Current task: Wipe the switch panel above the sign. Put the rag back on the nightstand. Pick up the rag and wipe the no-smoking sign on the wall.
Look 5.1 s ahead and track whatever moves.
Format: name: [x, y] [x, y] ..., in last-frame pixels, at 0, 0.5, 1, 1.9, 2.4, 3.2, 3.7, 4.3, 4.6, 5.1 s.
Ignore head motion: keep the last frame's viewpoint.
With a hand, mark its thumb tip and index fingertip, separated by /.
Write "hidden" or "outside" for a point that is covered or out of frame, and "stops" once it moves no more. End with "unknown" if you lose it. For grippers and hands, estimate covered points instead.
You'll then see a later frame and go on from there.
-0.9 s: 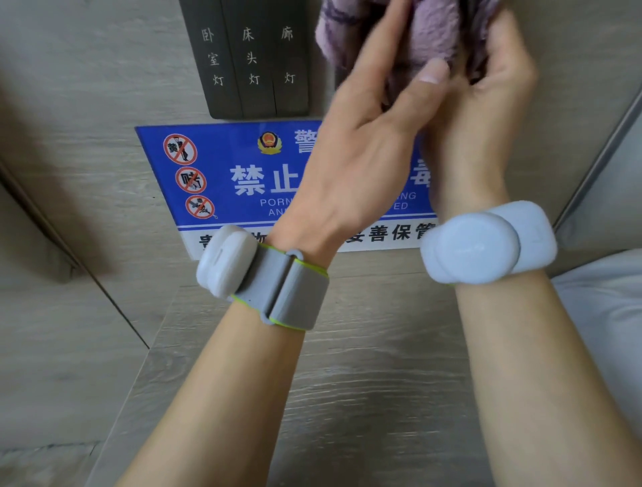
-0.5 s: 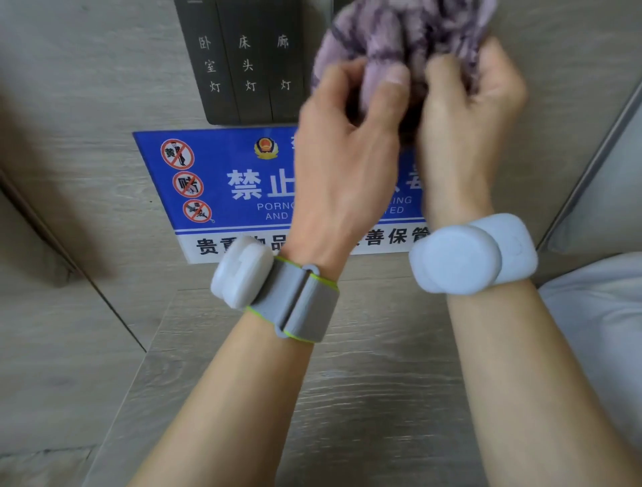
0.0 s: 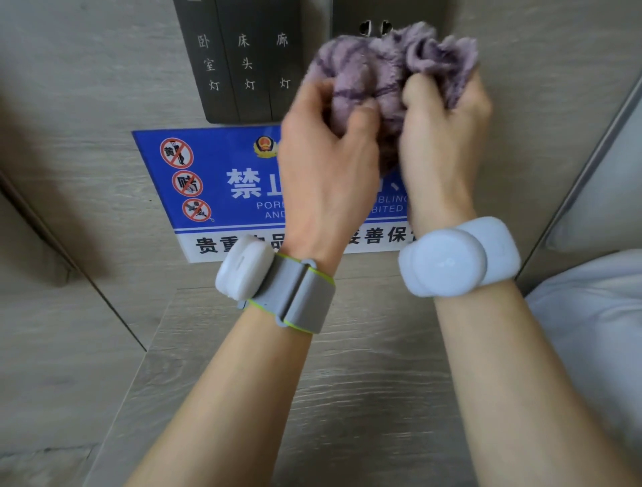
purple patterned rag: [389, 78] [376, 73] [410, 48] [365, 154] [334, 361] [323, 389] [381, 350] hidden hidden hidden
left hand: [365, 102]/[364, 98] [346, 101]/[336, 86] [398, 100]/[370, 50] [353, 131]/[338, 163] [284, 314]/[290, 303] [295, 327]/[290, 354] [320, 254]/[348, 302] unknown
right hand: [407, 83]/[410, 58] [399, 84]/[403, 59] [428, 57]/[417, 37] [386, 159]/[403, 130] [354, 412]/[383, 367] [335, 329]/[365, 313] [434, 187]/[426, 331] unknown

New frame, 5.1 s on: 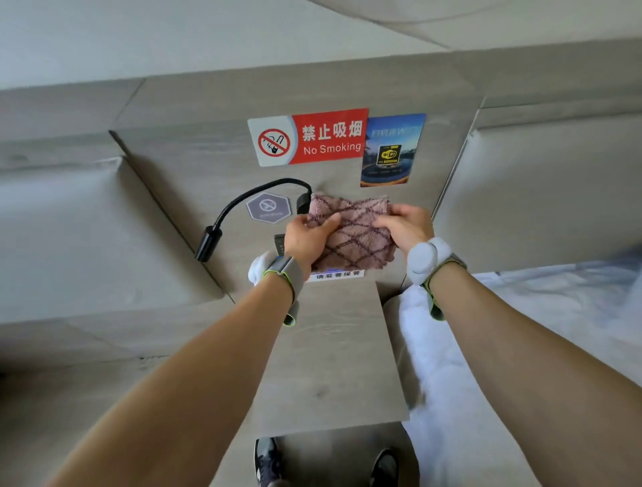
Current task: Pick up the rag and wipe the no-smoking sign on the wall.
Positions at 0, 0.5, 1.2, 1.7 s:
purple patterned rag: [351, 232] [337, 125] [322, 85] [322, 79]
left hand: [343, 212]/[325, 219] [300, 107]/[295, 97] [301, 77]/[309, 76] [298, 67]/[303, 61]
right hand: [372, 223]/[372, 213] [374, 102]/[365, 93] [348, 76]/[340, 78] [347, 69]/[337, 64]

